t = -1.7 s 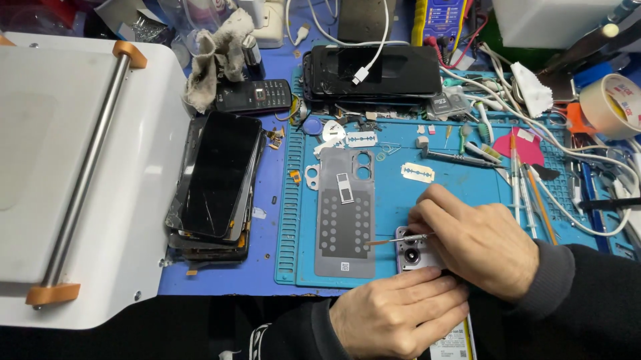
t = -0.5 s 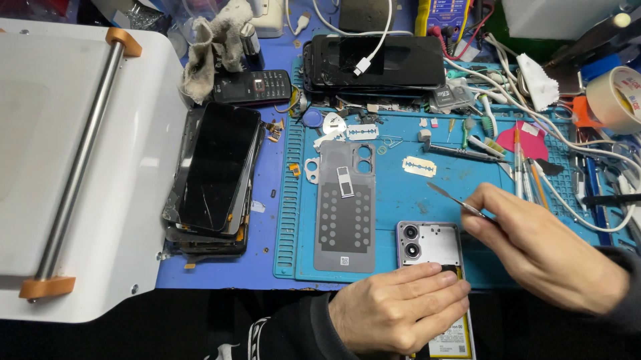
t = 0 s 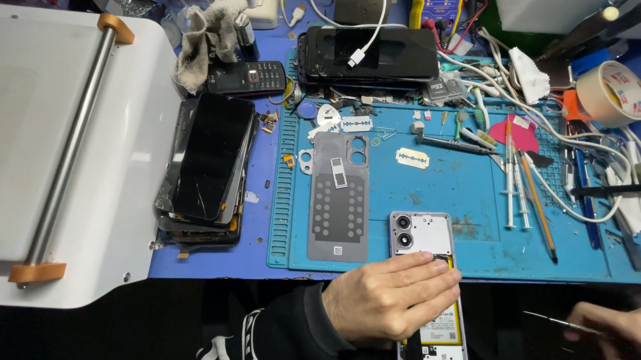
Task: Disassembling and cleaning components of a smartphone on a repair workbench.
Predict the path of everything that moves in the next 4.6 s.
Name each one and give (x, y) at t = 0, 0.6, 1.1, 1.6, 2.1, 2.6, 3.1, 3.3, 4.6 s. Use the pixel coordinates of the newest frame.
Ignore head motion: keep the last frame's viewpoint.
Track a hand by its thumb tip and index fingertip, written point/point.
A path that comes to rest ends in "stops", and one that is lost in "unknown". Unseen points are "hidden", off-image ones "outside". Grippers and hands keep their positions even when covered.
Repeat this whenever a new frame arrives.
metal pry tool: (591, 331) (569, 192) (540, 182) (544, 184) (546, 179) (525, 187) (530, 187) (528, 189) (549, 207)
opened lilac smartphone: (427, 286) (431, 288) (432, 288) (433, 289) (444, 291) (439, 290) (437, 289) (437, 290) (435, 301)
left hand: (430, 302)/(452, 288) (437, 307)/(459, 292) (438, 310)/(461, 292) (442, 309)/(462, 291) (457, 325)/(475, 313) (441, 314)/(463, 297) (441, 310)/(460, 296) (441, 311)/(462, 298) (439, 316)/(459, 301)
right hand: (569, 340)/(578, 326) (540, 206)/(530, 210) (494, 193)/(491, 176) (489, 195)/(486, 185) (493, 190)/(492, 176) (476, 205)/(472, 188) (478, 204)/(475, 185) (478, 206)/(474, 187) (483, 208)/(499, 197)

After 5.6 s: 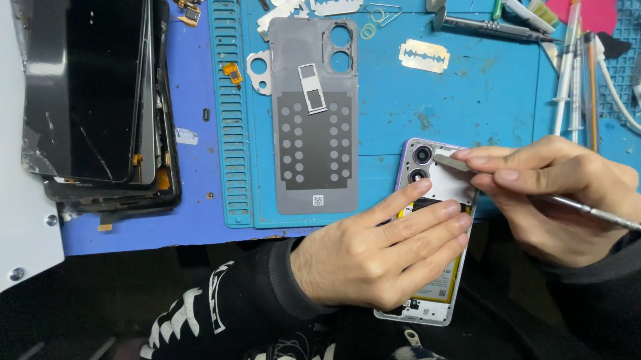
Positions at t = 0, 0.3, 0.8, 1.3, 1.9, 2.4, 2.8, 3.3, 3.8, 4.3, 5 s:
metal pry tool: (571, 204) (563, 199) (566, 202) (563, 202) (561, 202) (560, 204) (564, 205) (557, 205) (561, 204) (564, 211) (566, 203)
opened lilac smartphone: (429, 230) (426, 232) (424, 237) stops
left hand: (433, 253)/(457, 234) (430, 255)/(456, 236) (427, 259)/(453, 239) (426, 262)/(455, 241) stops
right hand: (483, 171)/(515, 170) (475, 165)/(502, 169) (469, 168)/(505, 173) (469, 169)/(509, 173) (469, 170)/(507, 174) (469, 171)/(503, 174) (467, 172)/(501, 176) (468, 171)/(504, 175) (470, 173)/(500, 174) (468, 177)/(498, 178) (472, 171)/(502, 175)

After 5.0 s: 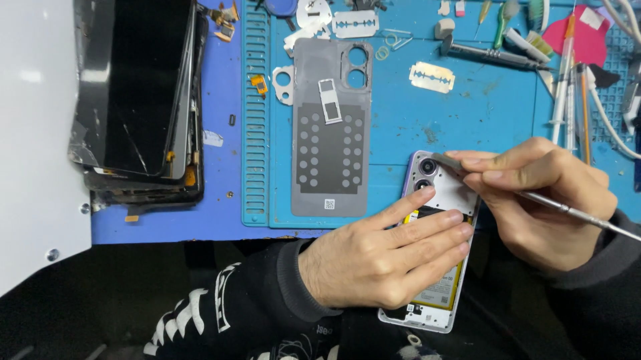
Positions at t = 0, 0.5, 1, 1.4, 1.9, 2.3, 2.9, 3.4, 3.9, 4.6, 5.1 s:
metal pry tool: (561, 207) (576, 204) (579, 206) (576, 203) (579, 208) (567, 212) (572, 213) (569, 219) (561, 211) (570, 165) (480, 175)
right hand: (475, 178)/(503, 181) (487, 178)/(509, 181) (487, 182)/(507, 185) (489, 178)/(512, 182) (485, 180)/(507, 183) (484, 183)/(507, 185) (484, 183)/(508, 186) (475, 180)/(505, 184) (474, 177)/(503, 182) (601, 167)/(576, 169) (471, 166)/(446, 140)

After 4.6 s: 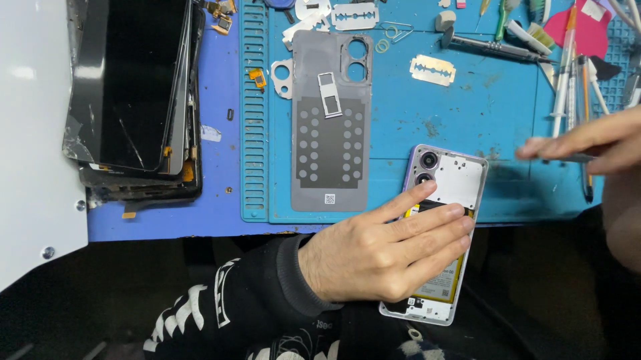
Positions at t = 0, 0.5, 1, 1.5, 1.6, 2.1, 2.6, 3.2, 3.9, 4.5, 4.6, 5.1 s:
metal pry tool: (581, 158) (490, 168) (500, 175) (446, 193) (444, 188) (439, 191) (564, 261) outside outside (636, 124) (600, 127) (565, 156)
opened lilac smartphone: (434, 234) (433, 234) (432, 234) (445, 238) (445, 238) (444, 241) (442, 234) (456, 236) (450, 241) (446, 238) (446, 237) (442, 228)
left hand: (437, 252)/(464, 236) (433, 255)/(461, 235) (435, 254)/(462, 236) (444, 261)/(483, 243) (444, 261)/(482, 243) (445, 264)/(480, 246) (442, 250)/(476, 236) (455, 255)/(489, 241) (450, 258)/(484, 243) (444, 256)/(476, 240) (443, 256)/(475, 239) (447, 247)/(470, 230)
right hand: (614, 159)/(587, 162) (481, 159)/(456, 131) (488, 177)/(462, 147) (490, 177)/(455, 145) (481, 177)/(450, 144) (470, 185)/(473, 156) (568, 269)/(573, 256) (640, 161)/(592, 171) (568, 236)/(573, 213) (563, 122)/(598, 104) (531, 123)/(563, 108) (497, 146)/(526, 145)

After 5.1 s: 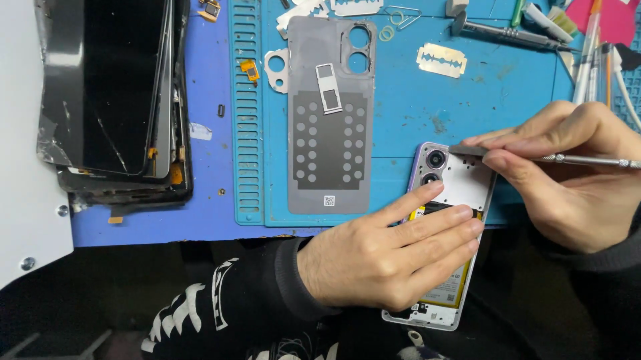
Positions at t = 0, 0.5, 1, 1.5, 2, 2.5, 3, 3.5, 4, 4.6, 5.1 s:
metal pry tool: (576, 160) (571, 158) (567, 155) (567, 167) (560, 178) (592, 206) (571, 193) (556, 185) (565, 195) (576, 190) (559, 169)
left hand: (443, 255)/(469, 238) (443, 257)/(468, 238) (442, 260)/(467, 241) (441, 263)/(467, 245) (439, 264)/(466, 245) (440, 261)/(466, 244) (437, 266)/(466, 246) stops
right hand: (501, 146)/(534, 147) (490, 148)/(520, 150) (492, 144)/(523, 145) (482, 152)/(513, 157) (469, 159)/(498, 160) (499, 167)/(532, 168) (474, 160)/(500, 165) (460, 160)/(486, 166) (467, 163)/(473, 169) (475, 165)/(493, 165) (466, 162)/(480, 160)

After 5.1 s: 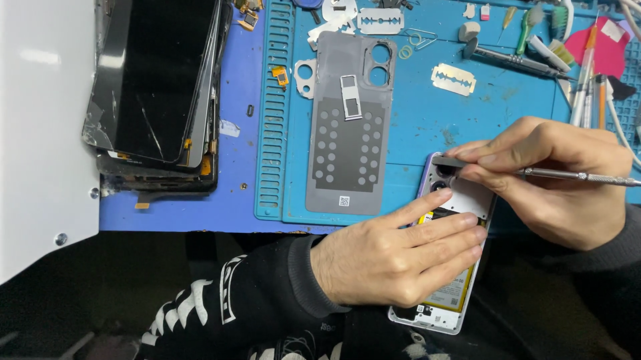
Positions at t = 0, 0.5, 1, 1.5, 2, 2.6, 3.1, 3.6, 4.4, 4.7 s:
metal pry tool: (563, 175) (567, 202) (577, 197) (569, 189) (565, 181) (561, 173) (566, 173) (566, 173) (562, 180) (567, 177)
right hand: (478, 166)/(491, 165) (472, 168)/(474, 175) (483, 162)/(506, 169) (478, 162)/(501, 164) (477, 163)/(501, 165) (477, 167)/(501, 167) (480, 163)/(508, 168) (480, 162)/(511, 169) (477, 165)/(502, 168) (482, 162)/(514, 168)

